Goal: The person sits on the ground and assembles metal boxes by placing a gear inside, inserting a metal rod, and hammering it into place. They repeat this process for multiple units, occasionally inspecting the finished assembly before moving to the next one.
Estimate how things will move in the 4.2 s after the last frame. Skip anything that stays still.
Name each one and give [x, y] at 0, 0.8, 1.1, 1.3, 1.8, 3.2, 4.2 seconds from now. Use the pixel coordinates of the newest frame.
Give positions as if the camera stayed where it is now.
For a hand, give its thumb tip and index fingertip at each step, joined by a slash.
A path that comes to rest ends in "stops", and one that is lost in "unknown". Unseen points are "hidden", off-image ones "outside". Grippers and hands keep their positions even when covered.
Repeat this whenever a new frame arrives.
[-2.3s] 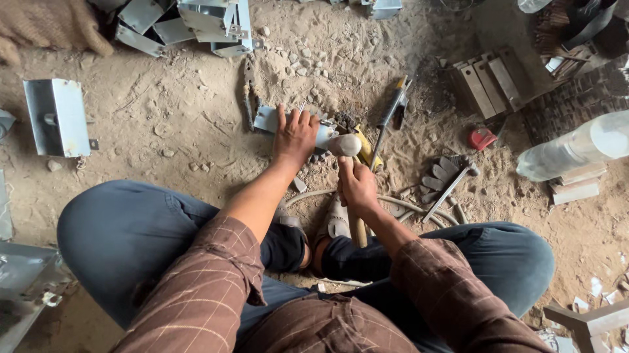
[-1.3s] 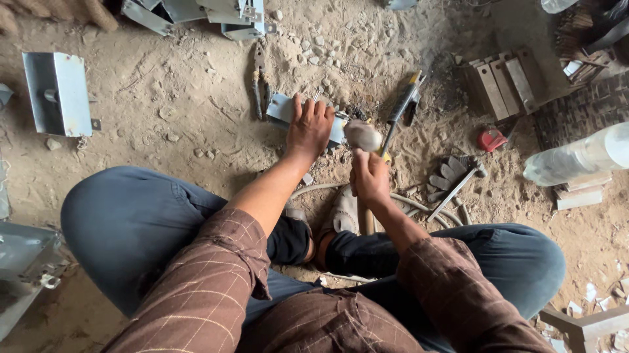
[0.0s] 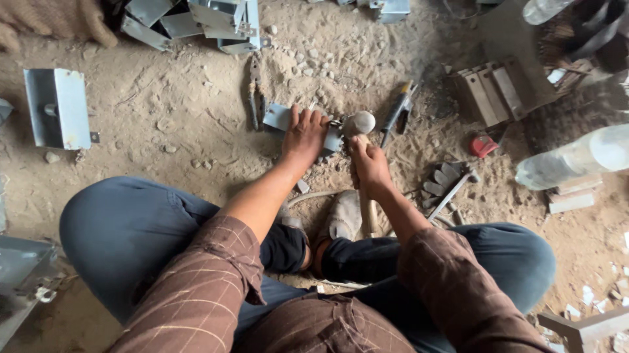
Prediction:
wooden-handled hammer: [362, 142] [382, 150] [383, 149] [383, 146] [381, 141] [368, 145] [397, 147]
galvanized metal box with ring latch: [303, 127] [300, 139] [303, 135] [303, 132] [303, 130] [306, 139] [329, 142]
left hand: [314, 130]/[319, 121] [315, 120]/[285, 71] [318, 117]/[321, 119] [325, 135]/[309, 134] [333, 115]/[314, 128] [325, 117]/[318, 136] [296, 95]/[317, 100]
right hand: [358, 139]/[354, 162] [380, 146]/[372, 162] [380, 146]/[371, 163] [378, 146]/[371, 165] [379, 138]/[372, 158] [367, 140]/[358, 163] [382, 145]/[381, 162]

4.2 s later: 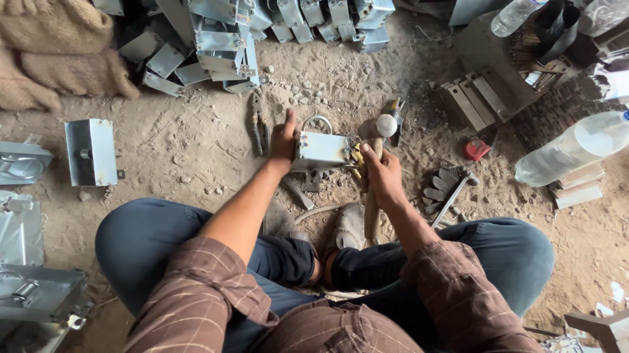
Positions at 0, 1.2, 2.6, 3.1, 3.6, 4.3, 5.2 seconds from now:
wooden-handled hammer: [379, 147] [338, 152] [331, 136] [347, 149] [340, 148] [383, 134] [371, 133]
galvanized metal box with ring latch: [322, 151] [344, 146] [347, 144] [347, 140] [347, 142] [327, 144] [326, 136]
left hand: [289, 112]/[309, 117] [314, 124]/[320, 146] [316, 125]/[329, 144] [316, 122]/[326, 142] [316, 121]/[324, 142] [327, 128]/[325, 131] [331, 128]/[325, 126]
right hand: [366, 146]/[367, 162] [341, 149]/[338, 169] [334, 131]/[331, 153] [345, 150]/[342, 169] [339, 144]/[338, 168] [388, 128]/[374, 149] [369, 133]/[362, 158]

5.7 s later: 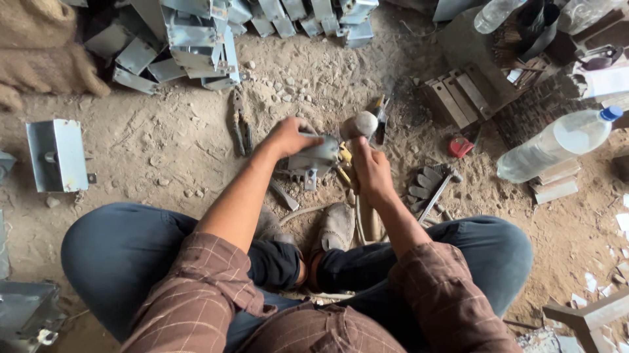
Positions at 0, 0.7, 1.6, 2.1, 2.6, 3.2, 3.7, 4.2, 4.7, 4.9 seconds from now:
wooden-handled hammer: [361, 141] [392, 137] [331, 176] [340, 174] [326, 174] [319, 179] [344, 163] [373, 162] [352, 161] [333, 171]
galvanized metal box with ring latch: [313, 153] [312, 102] [298, 131] [300, 130] [298, 134] [302, 130] [299, 130] [290, 147] [287, 163] [286, 164]
left hand: [323, 141]/[315, 135] [311, 128]/[305, 117] [315, 167]/[314, 172] [316, 167]/[312, 174] [316, 168]/[315, 169] [310, 177]/[307, 176] [315, 159]/[314, 158] [283, 142]/[279, 147] [284, 166]/[273, 157] [288, 166]/[276, 156]
right hand: [362, 139]/[355, 165] [399, 131]/[380, 154] [338, 175]/[334, 191] [338, 172]/[333, 192] [327, 171]/[329, 189] [317, 177]/[324, 186] [343, 159]/[341, 179] [374, 158]/[363, 181] [353, 159]/[348, 180] [334, 167]/[333, 190]

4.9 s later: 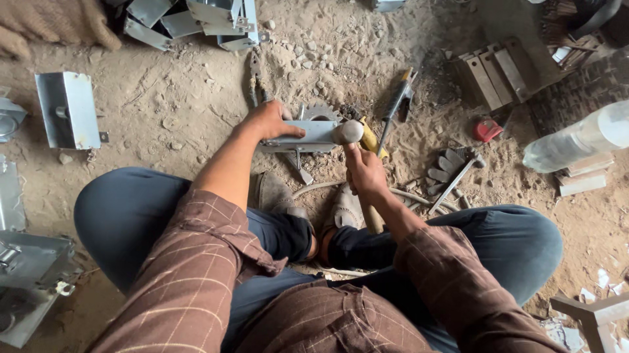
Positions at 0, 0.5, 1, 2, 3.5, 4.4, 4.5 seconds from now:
wooden-handled hammer: [352, 147] [353, 132] [350, 124] [364, 193] hidden hidden [341, 160]
galvanized metal box with ring latch: [301, 135] [301, 135] [298, 137] [349, 109] [312, 103] [336, 93] [322, 99]
left hand: [303, 138]/[290, 126] [305, 139]/[285, 120] [303, 139]/[288, 120] [314, 131]/[295, 119] [349, 123]/[347, 116] [352, 131]/[353, 114] [346, 132]/[349, 109]
right hand: [354, 143]/[351, 168] [358, 131]/[352, 153] [354, 122]/[349, 151] [351, 193]/[365, 197] [335, 135]/[360, 106] [336, 135]/[363, 106] [341, 132]/[349, 108]

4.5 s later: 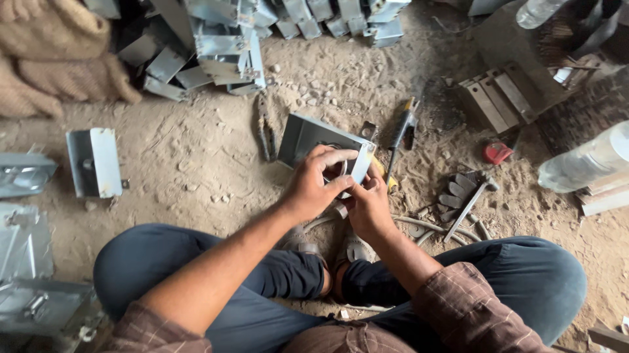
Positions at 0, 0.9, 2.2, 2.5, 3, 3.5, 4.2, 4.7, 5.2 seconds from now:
galvanized metal box with ring latch: [326, 150] [333, 150] [315, 158] [310, 161] [317, 163] [337, 159] [357, 149] [302, 55] [296, 50]
left hand: [351, 181]/[352, 158] [280, 139]/[258, 104] [339, 173]/[321, 124] [331, 167]/[318, 121] [336, 165]/[318, 123] [294, 149]/[281, 118] [275, 179]/[273, 147] [283, 201]/[279, 171] [287, 197]/[284, 166]
right hand: [347, 179]/[354, 154] [375, 178]/[366, 153] [347, 176]/[350, 149] [344, 178]/[344, 154] [345, 175]/[345, 153] [377, 175]/[366, 162] [380, 142]/[380, 152] [308, 74]/[310, 82] [306, 92]/[306, 90]

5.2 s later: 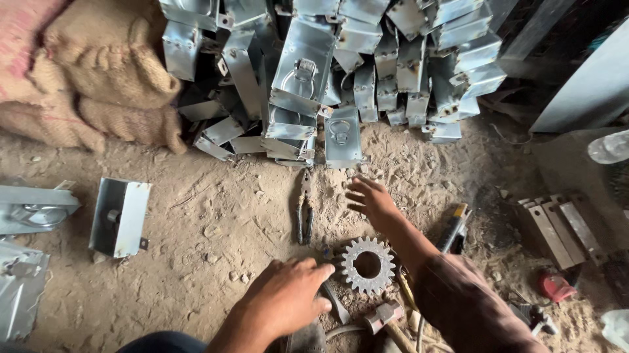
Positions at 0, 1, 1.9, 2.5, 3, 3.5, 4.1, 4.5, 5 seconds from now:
wooden-handled hammer: [396, 331] [396, 331] [396, 331] [396, 331] [396, 331] [396, 331] [412, 335] [404, 316] [475, 273]
galvanized metal box with ring latch: [120, 218] [120, 218] [127, 224] [127, 212] [153, 176] [359, 292] [353, 294] [356, 277] [365, 274]
left hand: [326, 307]/[326, 266] [332, 308]/[336, 270] [156, 212]/[127, 202] [135, 223]/[119, 221] [159, 179]/[126, 181] [352, 284]/[344, 238] [352, 291]/[346, 261] [341, 281]/[355, 246] [347, 276]/[364, 248]
right hand: [357, 182]/[354, 176] outside [442, 352]/[431, 308] outside/[407, 312] outside/[420, 320] outside/[435, 328] [411, 350]/[412, 314] [416, 336]/[411, 323] [479, 307]/[466, 297]

